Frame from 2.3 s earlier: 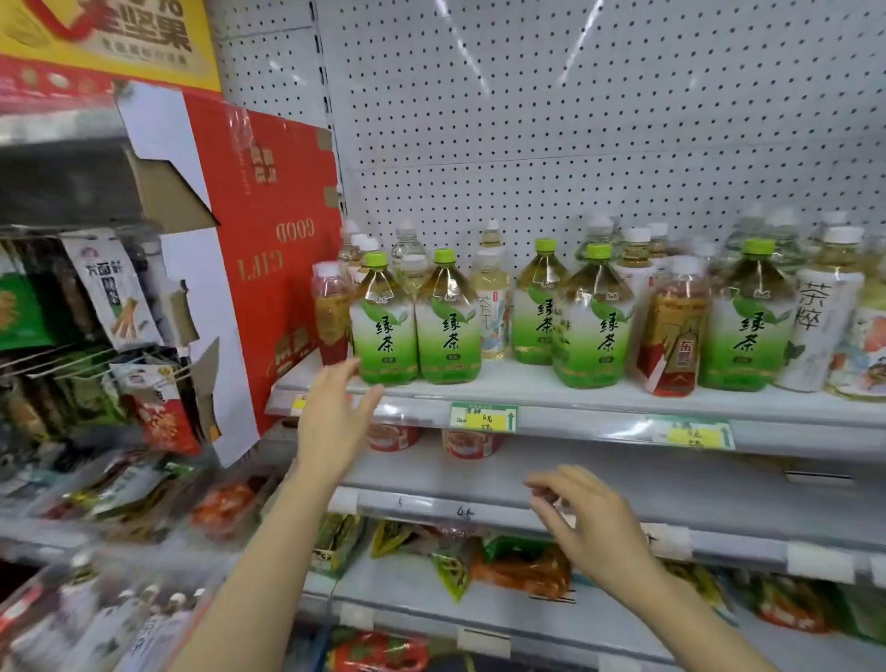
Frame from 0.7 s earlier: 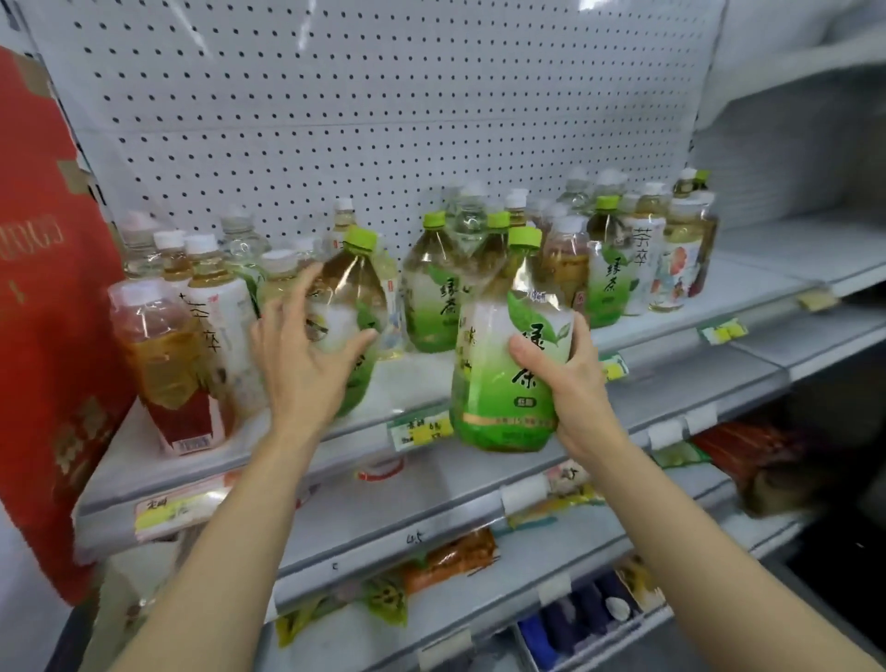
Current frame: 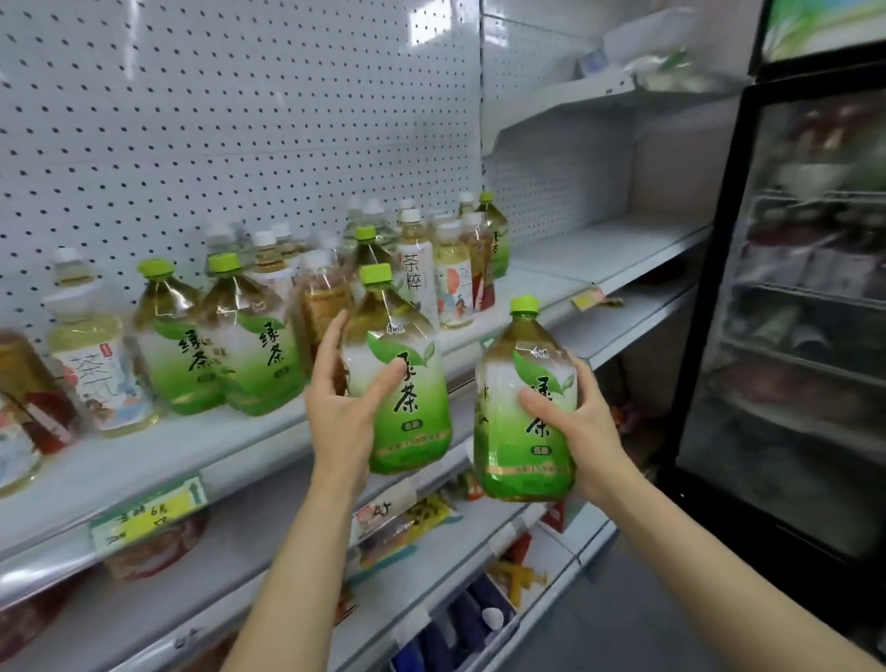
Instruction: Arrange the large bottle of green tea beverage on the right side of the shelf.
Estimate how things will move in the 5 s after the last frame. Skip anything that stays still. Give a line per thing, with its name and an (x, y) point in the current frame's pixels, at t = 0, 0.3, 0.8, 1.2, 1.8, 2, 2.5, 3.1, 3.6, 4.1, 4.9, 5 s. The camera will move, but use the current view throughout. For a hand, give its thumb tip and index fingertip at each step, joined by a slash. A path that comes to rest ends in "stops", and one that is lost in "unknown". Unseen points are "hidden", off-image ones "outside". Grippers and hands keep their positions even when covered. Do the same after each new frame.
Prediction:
large green tea bottle: (396, 377) (469, 334) (539, 288) (559, 266) (539, 248) (541, 245) (548, 239) (540, 241) stops
large green tea bottle: (525, 409) (581, 366) (626, 312) (627, 281) (567, 233) (548, 234) (520, 232) (512, 218) stops
left hand: (408, 359)/(351, 306) (483, 318)/(435, 273) (554, 274)/(512, 239) (572, 257)/(531, 225) (554, 244)/(509, 213) (556, 242)/(516, 211) (561, 234)/(529, 211) (554, 234)/(522, 215) (554, 227)/(530, 208) (551, 234)/(521, 214) (486, 253)/(477, 237) (449, 236)/(436, 215)
right hand: (522, 399)/(541, 357) (576, 361)/(595, 330) (622, 308)/(632, 287) (625, 277)/(625, 256) (565, 235)/(567, 220) (546, 236)/(548, 218) (519, 236)/(516, 215) (555, 226)/(542, 211) (550, 240)/(542, 205) (542, 242)/(545, 203) (531, 255)/(528, 231) (523, 259)/(520, 234)

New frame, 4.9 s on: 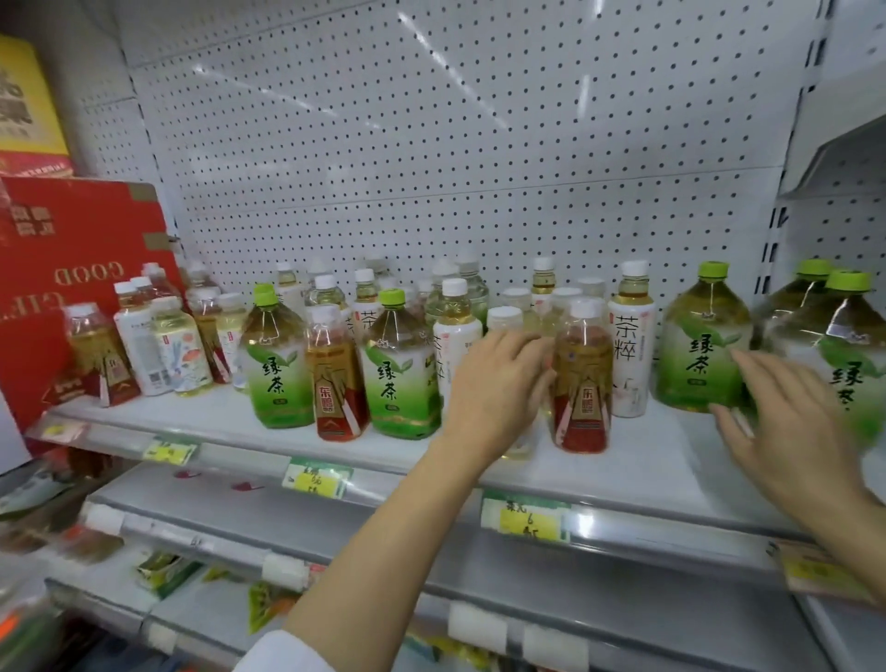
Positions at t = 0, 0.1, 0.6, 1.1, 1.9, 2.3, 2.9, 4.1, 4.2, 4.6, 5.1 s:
large green tea bottle: (400, 370) (400, 370) (396, 370) (323, 377) (493, 427) (689, 435) outside (868, 409) (866, 407) (855, 401) (873, 393)
large green tea bottle: (277, 362) (277, 362) (277, 362) (277, 362) (365, 327) (435, 298) (707, 386) (720, 368) stops
left hand: (546, 368)/(543, 339) (474, 326)/(462, 294) (395, 295)/(384, 297) (233, 243)/(238, 246) unknown
right hand: (714, 404)/(737, 355) (671, 405)/(691, 356) (399, 429)/(428, 381) (290, 392)/(355, 319) (461, 427)/(540, 386) (681, 436)/(760, 391) outside (880, 436)/outside (878, 434)/outside (869, 431)/outside (799, 442)/(808, 404)

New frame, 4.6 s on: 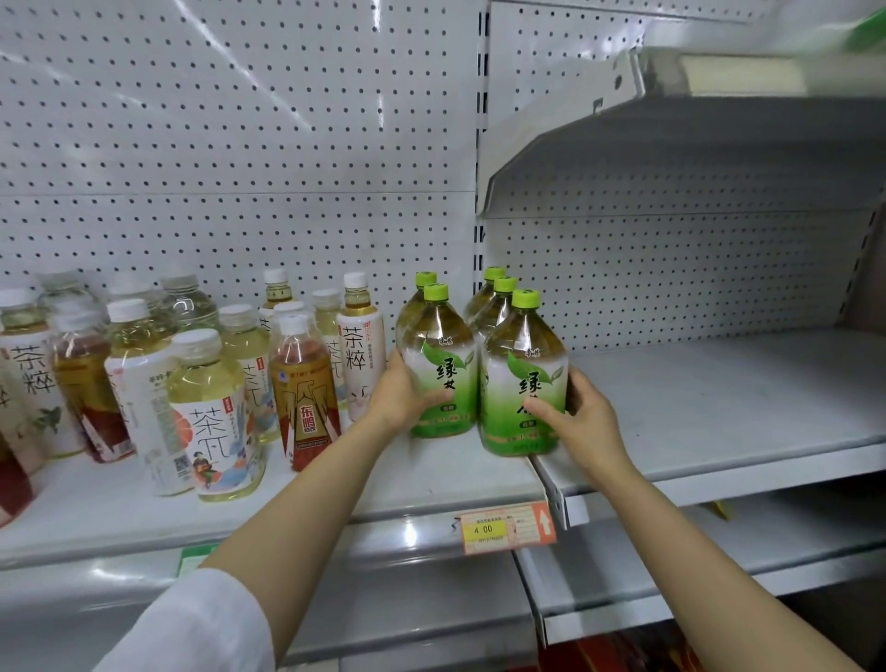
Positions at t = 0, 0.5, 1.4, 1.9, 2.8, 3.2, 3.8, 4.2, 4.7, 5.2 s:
large green tea bottle: (440, 366) (423, 331) stops
large green tea bottle: hidden hidden outside outside outside (32, 493) (388, 420) (437, 406) (437, 399) (448, 396)
left hand: (455, 395)/(414, 354) (402, 440)/(388, 386) outside outside outside outside/(89, 366) (372, 390)/(371, 327) (441, 372)/(420, 325) (455, 444)/(409, 347) (460, 431)/(410, 345)
right hand: (524, 403)/(544, 366) (461, 428)/(472, 393) outside/(14, 502) outside outside outside/(105, 401) (371, 399)/(431, 354) (432, 395)/(481, 348) (499, 393)/(547, 332) (527, 402)/(541, 343)

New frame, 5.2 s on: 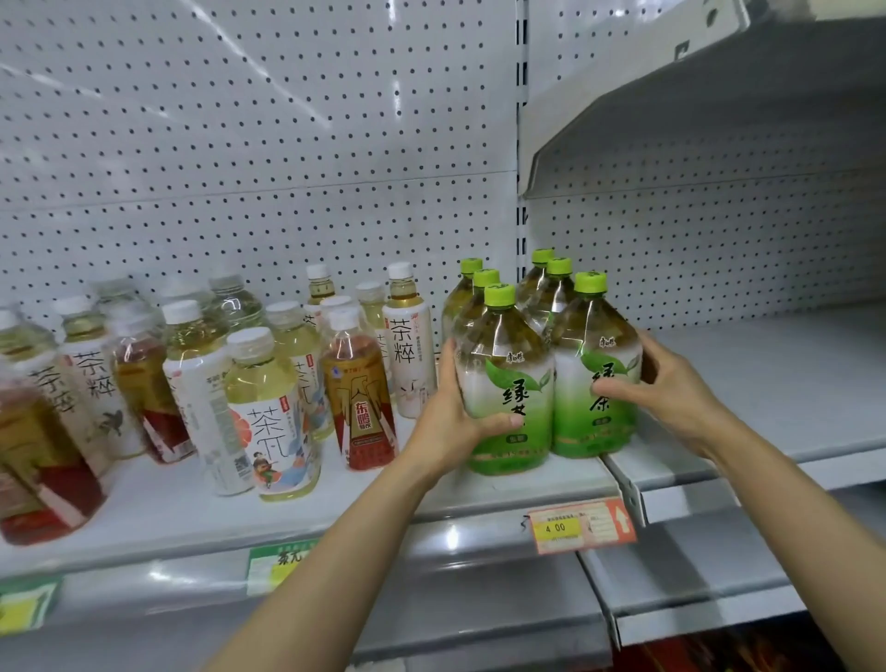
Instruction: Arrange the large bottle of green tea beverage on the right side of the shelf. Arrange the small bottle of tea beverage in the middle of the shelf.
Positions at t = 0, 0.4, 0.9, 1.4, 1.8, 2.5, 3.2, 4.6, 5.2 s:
red and gold drink bottle: (359, 391) (359, 391) (359, 391) (359, 391) (363, 388) (117, 456) (128, 424) (72, 427) (72, 427)
red and gold drink bottle: (22, 451) (22, 451) (22, 451) (22, 451) (22, 451) (27, 447) (40, 438) (10, 437) (10, 437)
slim white-label tea bottle: (84, 356) (84, 356) (84, 356) (84, 356) (84, 356) (84, 356) (84, 356) (60, 335) outside
left hand: (522, 424)/(461, 335) (525, 433)/(500, 329) (465, 426)/(500, 345) (340, 462)/(356, 396) (165, 510)/(155, 455) (68, 471)/(20, 437) (66, 470)/(24, 419) outside outside
right hand: (594, 390)/(602, 327) (582, 374)/(615, 310) (538, 415)/(538, 362) (379, 400)/(390, 348) (330, 408)/(384, 360) (77, 492)/(141, 422) (92, 448)/(153, 396) (55, 271)/(81, 265) outside

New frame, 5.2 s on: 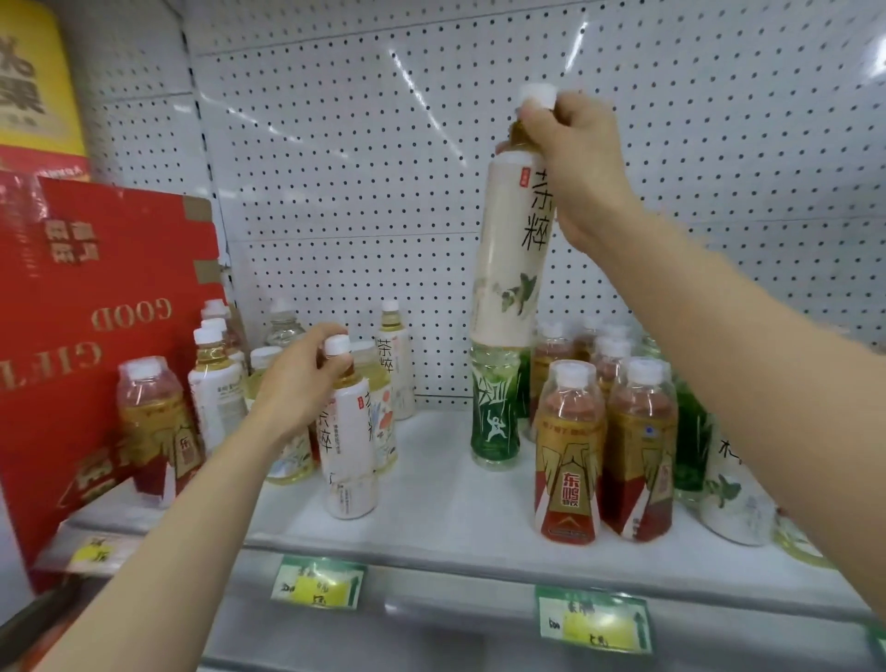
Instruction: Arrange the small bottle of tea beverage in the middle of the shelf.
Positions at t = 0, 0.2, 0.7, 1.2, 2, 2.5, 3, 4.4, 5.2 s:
slim white-label tea bottle: (346, 432) (339, 431) (329, 427) (326, 419) (298, 429) (347, 412) (392, 382) stops
slim white-label tea bottle: (514, 229) (440, 277) (427, 336) (431, 364) (435, 356) stops
yellow tea bottle with colorful label: (378, 409) (378, 409) (378, 409) (378, 409) (365, 407) (425, 435) (454, 448) outside outside
left hand: (349, 350)/(347, 325) (350, 355)/(343, 335) (354, 370)/(343, 344) (349, 367)/(343, 342) (315, 358)/(315, 340) (371, 427)/(337, 365) (419, 398)/(382, 340) (590, 475)/(548, 409) (593, 475)/(542, 411)
right hand: (526, 114)/(522, 130) (446, 181)/(443, 190) (430, 270)/(431, 277) (434, 311)/(439, 305) (327, 395)/(369, 330) (396, 422)/(439, 354) (424, 432)/(466, 378) outside outside

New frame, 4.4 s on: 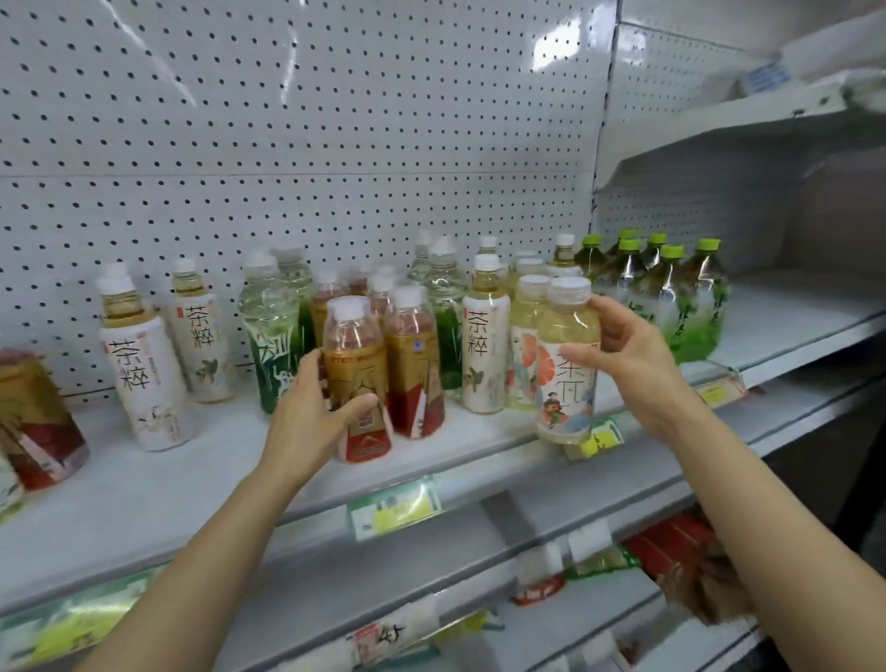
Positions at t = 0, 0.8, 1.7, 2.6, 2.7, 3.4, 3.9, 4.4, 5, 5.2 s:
yellow tea bottle with colorful label: (566, 363) (560, 347) (548, 359) stops
slim white-label tea bottle: (485, 337) (485, 337) (484, 337) (500, 294) (497, 297) (373, 358) (152, 413) (71, 407) (123, 387) (128, 389)
slim white-label tea bottle: (563, 259) (563, 259) (563, 259) (590, 241) (610, 221) (586, 277) (300, 392) (204, 367) (200, 350) (198, 352)
left hand: (379, 395)/(334, 348) (382, 394)/(328, 352) (504, 326)/(460, 284) (534, 275)/(470, 253) (533, 279)/(465, 256) (422, 337)/(338, 303) (202, 379)/(104, 361) (117, 388)/(19, 365) (166, 375)/(84, 351) (168, 386)/(86, 347)
right hand: (565, 358)/(571, 302) (575, 333)/(574, 292) (610, 296)/(602, 273) (568, 236)/(595, 205) (589, 208)/(615, 178) (557, 249)/(593, 198) (260, 385)/(303, 303) (166, 361)/(208, 314) (172, 342)/(207, 302) (169, 344)/(210, 301)

